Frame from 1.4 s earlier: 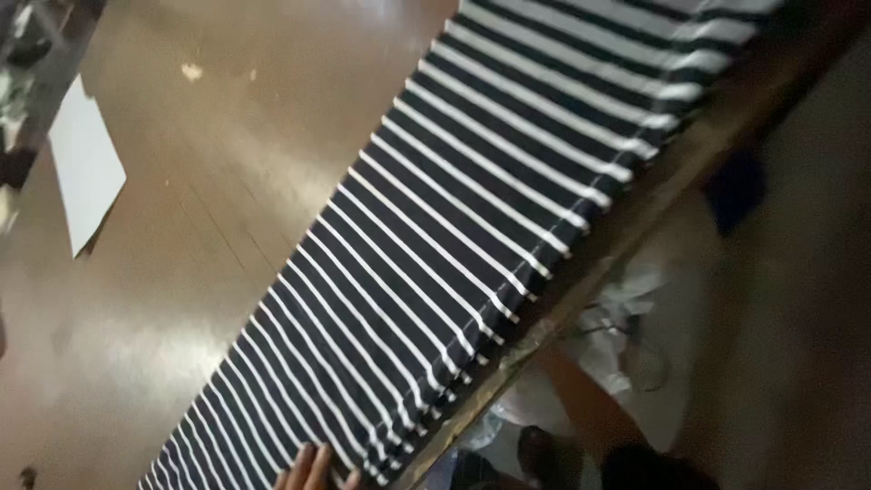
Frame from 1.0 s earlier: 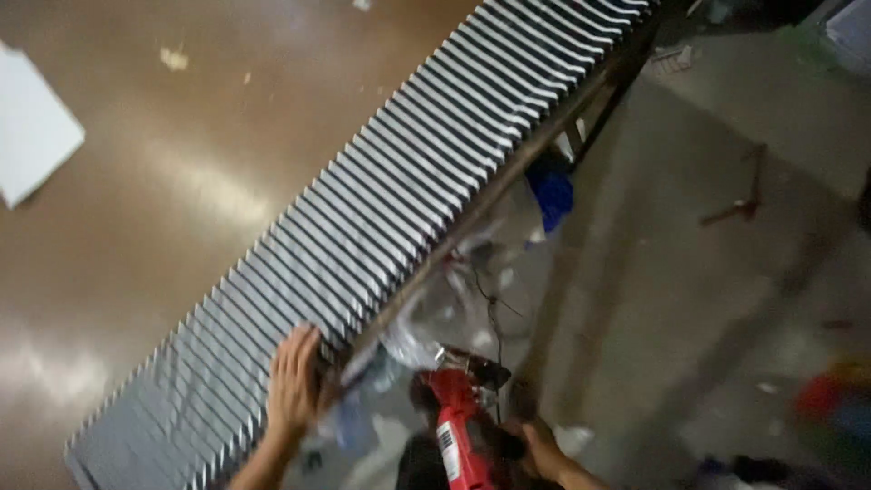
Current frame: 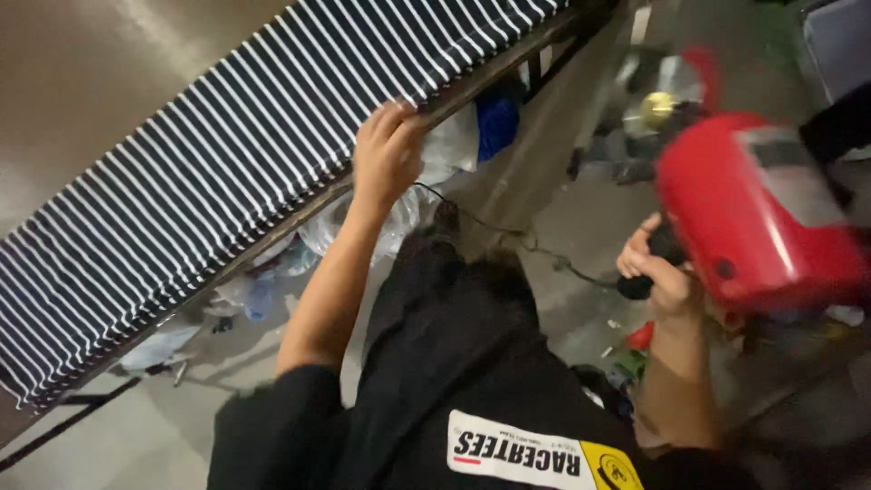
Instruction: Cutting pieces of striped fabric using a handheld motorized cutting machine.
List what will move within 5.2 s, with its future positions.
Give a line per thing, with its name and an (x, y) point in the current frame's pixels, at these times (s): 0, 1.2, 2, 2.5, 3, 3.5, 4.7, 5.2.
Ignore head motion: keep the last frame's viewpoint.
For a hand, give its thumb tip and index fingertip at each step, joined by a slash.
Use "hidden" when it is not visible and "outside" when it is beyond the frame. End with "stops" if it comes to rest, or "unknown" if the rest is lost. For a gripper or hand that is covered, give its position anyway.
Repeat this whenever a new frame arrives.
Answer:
red handheld fabric cutting machine: (742, 197) (592, 158) (598, 140) (609, 106) (597, 43) (634, 20) outside outside
left hand: (416, 133)/(418, 118) (466, 130)/(476, 105) (489, 129)/(481, 92) (492, 98)/(450, 46) (494, 98)/(451, 44) (495, 101)/(454, 46) (506, 101)/(469, 42) (519, 94)/(504, 53)
right hand: (641, 256)/(649, 226) (564, 214)/(577, 188) (567, 199)/(586, 177) (568, 175)/(580, 188) (558, 125)/(570, 126) (615, 104)/(630, 71) (555, 26)/(583, 30) (645, 5)/(627, 24)

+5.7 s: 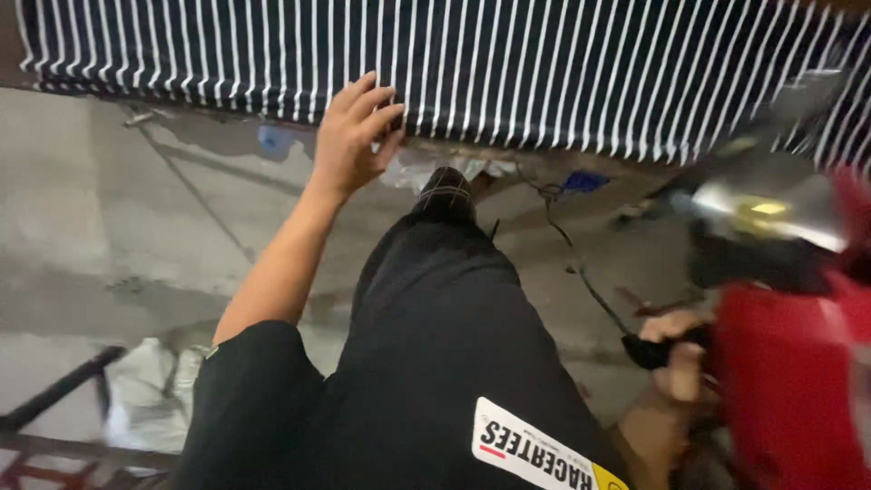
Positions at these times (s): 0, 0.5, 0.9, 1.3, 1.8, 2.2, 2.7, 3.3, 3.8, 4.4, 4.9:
red handheld fabric cutting machine: (789, 327) (565, 230) (530, 212) (511, 200) (503, 191) (512, 173) (543, 110) outside outside outside (599, 192)
left hand: (404, 130)/(409, 106) (404, 61)/(428, 50) (427, 78)/(440, 73) (426, 52)/(448, 29) (420, 76)/(442, 62) (420, 80)/(442, 66) (422, 82)/(445, 66) (422, 82)/(444, 68) (387, 54)/(384, 2) outside (332, 7)/outside
right hand: (698, 354)/(674, 336) (522, 256)/(527, 255) (484, 242)/(494, 244) (462, 221)/(487, 200) (447, 218)/(474, 191) (456, 213)/(477, 187) (478, 158)/(497, 161) (499, 58)/(512, 90) outside/(521, 3) (613, 29)/(617, 37) (539, 223)/(539, 238)

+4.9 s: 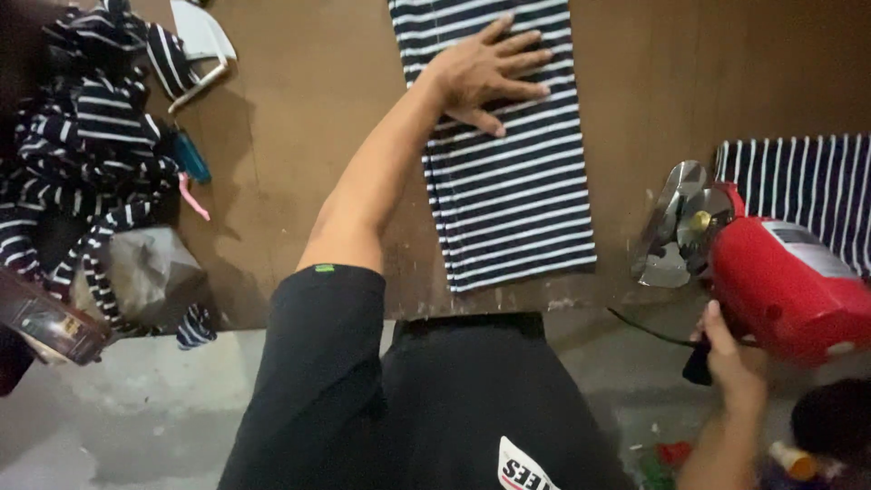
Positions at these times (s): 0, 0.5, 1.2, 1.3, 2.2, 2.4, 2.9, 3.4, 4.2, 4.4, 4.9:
red handheld fabric cutting machine: (769, 272) (649, 402) (558, 368) (565, 380) (563, 383) (561, 381) (561, 368) (570, 357) (584, 318) (588, 300) (603, 235)
rectangular striped fabric piece: (497, 116) (472, 183) (516, 250) (524, 262) (562, 295) (554, 213) stops
left hand: (499, 131)/(544, 88) (416, 205)/(394, 177) (460, 235)/(454, 219) (466, 245)/(461, 227) (490, 278)/(477, 238) (490, 243)/(486, 207) (491, 206)/(494, 177) (492, 208)/(498, 174) (495, 230)/(501, 191) (494, 236)/(498, 197) (484, 296)/(505, 283)
right hand: (703, 303)/(700, 316) (592, 404)/(591, 399) (526, 416)/(535, 395) (528, 420)/(537, 395) (536, 439)/(546, 407) (542, 443)/(550, 411) (543, 446)/(550, 427) (523, 394)/(531, 369) (527, 359)/(538, 345) (527, 343)/(537, 336) (530, 294)/(535, 300)

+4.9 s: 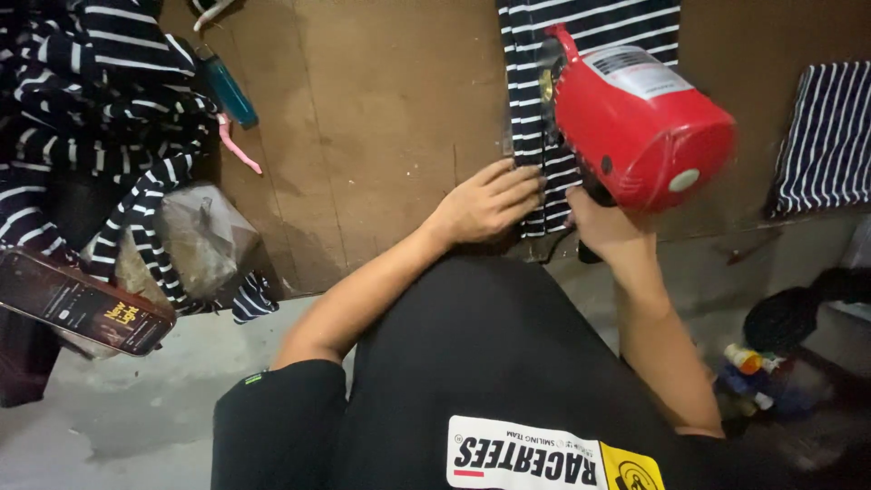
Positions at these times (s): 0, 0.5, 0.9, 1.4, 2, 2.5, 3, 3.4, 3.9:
red handheld fabric cutting machine: (633, 120) (636, 38) (646, 13) (652, 48) outside outside outside outside outside
narrow striped fabric strip: hidden (516, 103) (519, 85) (518, 77) (526, 45) (537, 28) (530, 25) (443, 69) (83, 352)
left hand: (519, 204)/(540, 185) (516, 217)/(540, 202) (515, 217)/(527, 206) (505, 210)/(518, 201) (505, 206)/(517, 200) (509, 205)/(522, 200) (510, 211)/(523, 207) (420, 216)/(394, 193) outside
right hand: (569, 190)/(573, 197) (567, 128)/(570, 126) (569, 107)/(572, 96) (562, 122)/(557, 141) (606, 52)/(601, 68) outside/(622, 4) outside outside (622, 86)/(663, 52)

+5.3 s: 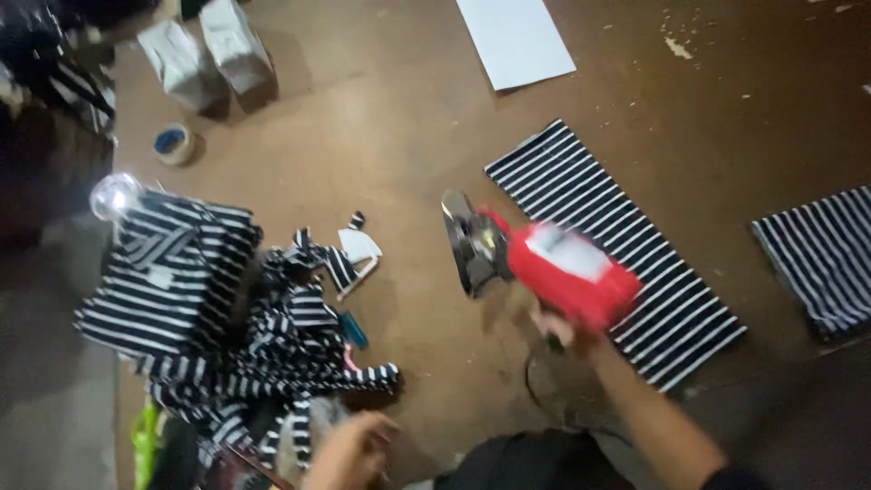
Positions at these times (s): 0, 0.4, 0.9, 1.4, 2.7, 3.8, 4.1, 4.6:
red handheld fabric cutting machine: (551, 265) (824, 349) (852, 439) (650, 327) (549, 365) (561, 426) (559, 416) (560, 410)
rectangular striped fabric piece: (615, 245) (615, 245) (471, 182) (516, 183) (502, 184) stops
left hand: (385, 446)/(397, 426) (454, 218)/(472, 204) (538, 200)/(540, 156) (440, 212)/(427, 182) (428, 220)/(425, 216) (436, 221)/(428, 220) (435, 227)/(425, 219) (432, 228)/(425, 220)
right hand: (543, 264)/(547, 268) (617, 378)/(621, 383) outside (614, 367)/(616, 376) (554, 470)/(565, 436) outside outside outside

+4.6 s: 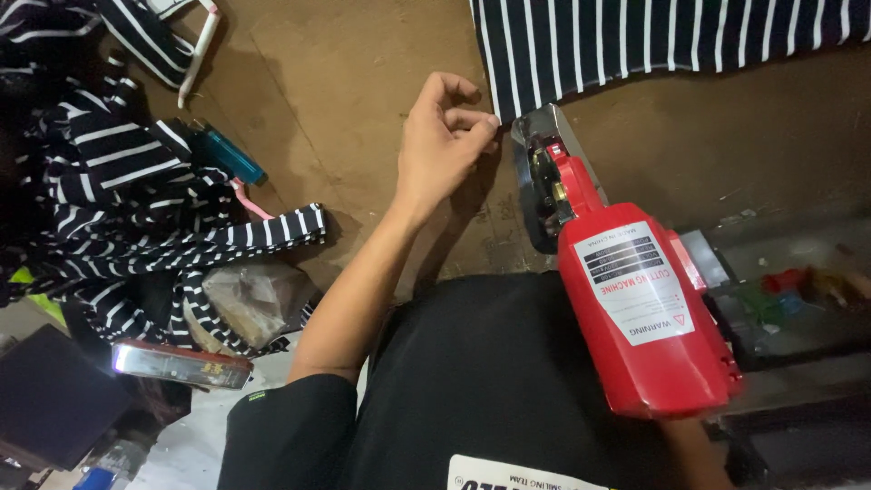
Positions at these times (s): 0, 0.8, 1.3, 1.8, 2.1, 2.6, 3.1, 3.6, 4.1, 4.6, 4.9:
red handheld fabric cutting machine: (633, 289) (640, 305) (635, 304) (632, 293) (636, 289) (649, 281) (655, 288) (653, 281) (654, 260) (591, 253) (559, 245)
rectangular striped fabric piece: (660, 38) (654, 43) (659, 45) (671, 38) (669, 38) (671, 39) (667, 43) (675, 42) (694, 29) outside outside
left hand: (489, 120)/(471, 94) (488, 123)/(471, 95) (491, 124)/(474, 98) (493, 129)/(474, 102) (494, 130)/(475, 103) (493, 133)/(474, 106) (494, 135)/(476, 105) (496, 135)/(479, 108) (501, 126)/(484, 98) outside (567, 27)/outside
right hand: (644, 475)/(663, 449) (654, 428)/(674, 404) (652, 483)/(672, 454) (648, 464)/(664, 433) (651, 462)/(665, 430) (654, 451)/(664, 418) (655, 428)/(660, 395) (649, 384)/(648, 351) (641, 352)/(637, 321) (605, 340)/(609, 315) (577, 325)/(587, 305)

